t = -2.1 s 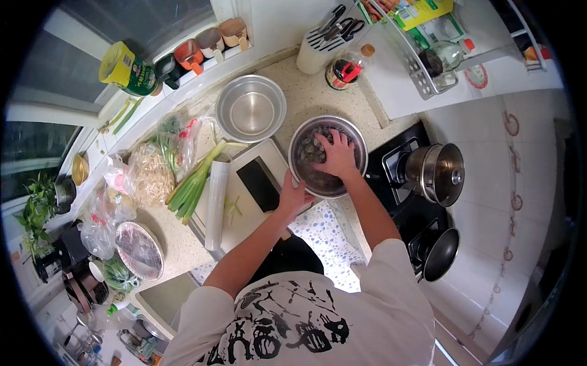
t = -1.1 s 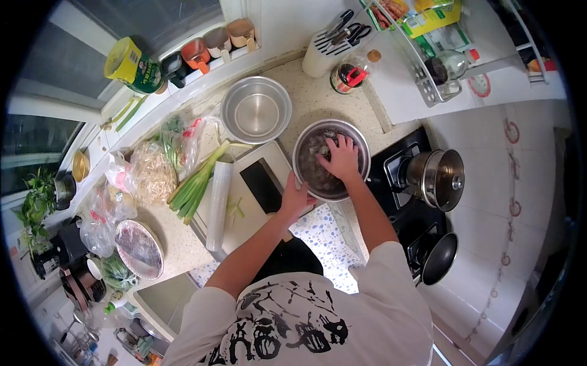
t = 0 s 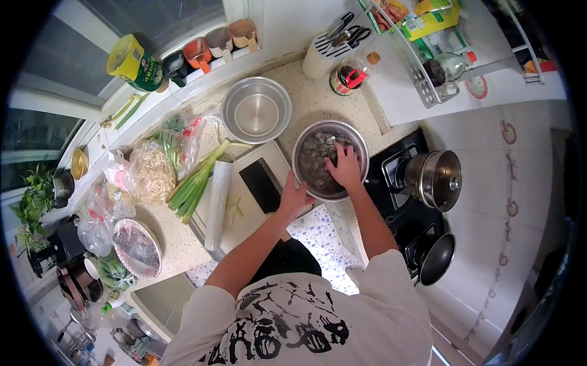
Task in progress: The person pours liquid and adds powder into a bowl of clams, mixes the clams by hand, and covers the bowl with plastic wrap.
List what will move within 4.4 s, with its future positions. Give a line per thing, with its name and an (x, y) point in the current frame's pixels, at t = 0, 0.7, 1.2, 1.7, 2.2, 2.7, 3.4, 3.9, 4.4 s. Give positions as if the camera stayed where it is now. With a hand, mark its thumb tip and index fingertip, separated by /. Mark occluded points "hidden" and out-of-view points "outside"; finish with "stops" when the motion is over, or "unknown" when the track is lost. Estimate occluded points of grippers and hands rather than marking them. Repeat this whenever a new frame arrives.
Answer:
right hand: (326, 162)/(337, 143) (310, 168)/(311, 143) (325, 175)/(335, 155) (312, 171)/(313, 144) (318, 175)/(324, 155) (319, 156)/(331, 133) (325, 188)/(332, 167) (314, 171)/(327, 143) (313, 171)/(309, 148)

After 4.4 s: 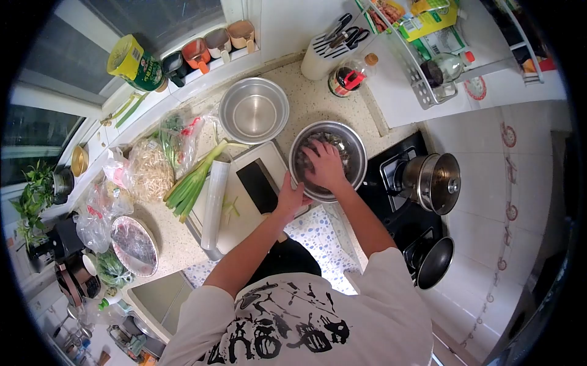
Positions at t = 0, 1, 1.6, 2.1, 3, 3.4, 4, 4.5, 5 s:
steel bowl of clams: (327, 161) (323, 165) (240, 220) (181, 294) (163, 344) (164, 352) outside outside outside
left hand: (302, 185)/(292, 169) (299, 194)/(300, 177) (230, 265)/(227, 247) (196, 326)/(188, 313) (182, 361)/(178, 354) (179, 365)/(177, 360) outside outside outside
right hand: (309, 172)/(306, 149) (324, 181)/(324, 166) (232, 263)/(209, 249) (186, 307)/(167, 302) (170, 353)/(164, 358) (166, 357)/(163, 358) outside outside outside

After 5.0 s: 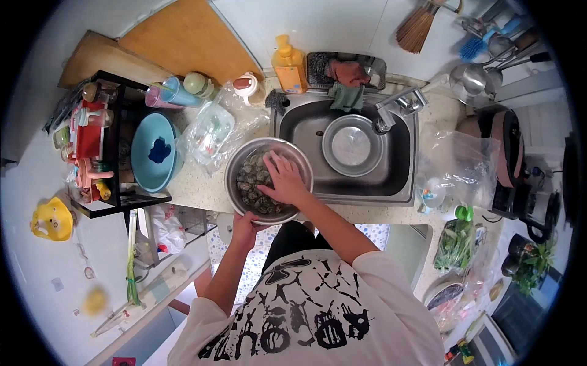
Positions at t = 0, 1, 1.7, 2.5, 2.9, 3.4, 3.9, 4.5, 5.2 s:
steel bowl of clams: (269, 180) (268, 174) (267, 172) (273, 171) (268, 177) (263, 180) (264, 175) (285, 168) (294, 168)
left hand: (256, 216)/(252, 200) (256, 207)/(244, 182) (253, 203)/(230, 176) (256, 202)/(238, 177) (253, 212)/(251, 199) (250, 218)/(246, 204) (253, 215)/(248, 201) (269, 205)/(262, 183) (277, 203)/(255, 170)
right hand: (261, 188)/(267, 156) (256, 180)/(263, 151) (251, 179)/(264, 148) (255, 179)/(269, 148) (257, 184)/(262, 155) (351, 158)/(354, 153) (346, 155)/(346, 150) (287, 173)/(291, 160) (274, 174)/(285, 145)

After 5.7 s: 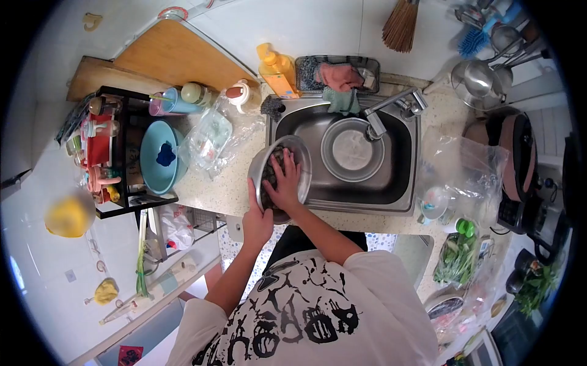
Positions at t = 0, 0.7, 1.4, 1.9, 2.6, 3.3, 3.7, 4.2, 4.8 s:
steel bowl of clams: (280, 178) (277, 177) (272, 182) (255, 183) (238, 189) (238, 184) (233, 188) stops
left hand: (265, 213)/(245, 180) (267, 212)/(244, 181) (267, 217)/(273, 204) (249, 219)/(251, 207) (223, 210)/(227, 198) (222, 206)/(231, 204) (281, 256)/(289, 249) (370, 332)/(372, 323) (401, 350)/(399, 345)
right hand: (262, 181)/(272, 155) (260, 181)/(271, 155) (265, 195)/(259, 176) (290, 188)/(291, 176) (262, 207)/(265, 198) (324, 265)/(321, 264) (358, 325)/(352, 323) (353, 354)/(356, 353) (406, 351)/(398, 355)

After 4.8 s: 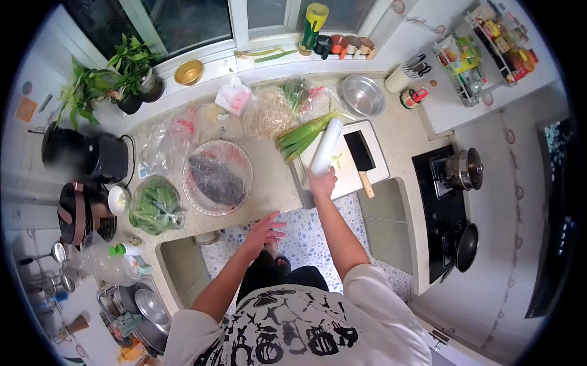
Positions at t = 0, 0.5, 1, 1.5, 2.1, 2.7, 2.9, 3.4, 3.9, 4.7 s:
roll of plastic wrap: (327, 148) (327, 151) (266, 216) (236, 338) outside outside outside outside outside outside
left hand: (272, 221)/(278, 214) (283, 197)/(286, 186) (280, 231)/(261, 218) (240, 354)/(226, 333) outside outside outside outside outside outside
right hand: (308, 170)/(330, 169) (314, 183)/(328, 172) (295, 252)/(295, 223) (275, 316)/(270, 316) outside outside outside outside outside outside

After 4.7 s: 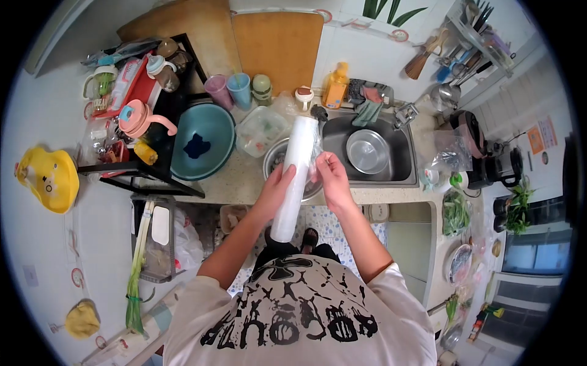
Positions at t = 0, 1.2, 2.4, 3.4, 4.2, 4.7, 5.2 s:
roll of plastic wrap: (294, 178) (286, 175) (278, 149) (287, 156) (294, 156) (293, 170) (281, 193)
left hand: (292, 166)/(298, 166) (290, 159)/(294, 165) (278, 152)/(285, 128) (276, 146)/(293, 133) (301, 152)/(302, 143) (287, 156)/(297, 159) (266, 177)/(290, 175)
right hand: (316, 160)/(315, 161) (315, 186)/(310, 193) (309, 206)/(318, 185) (325, 204)/(325, 202) (320, 190)/(318, 188) (316, 179)/(312, 188) (322, 174)/(316, 184)

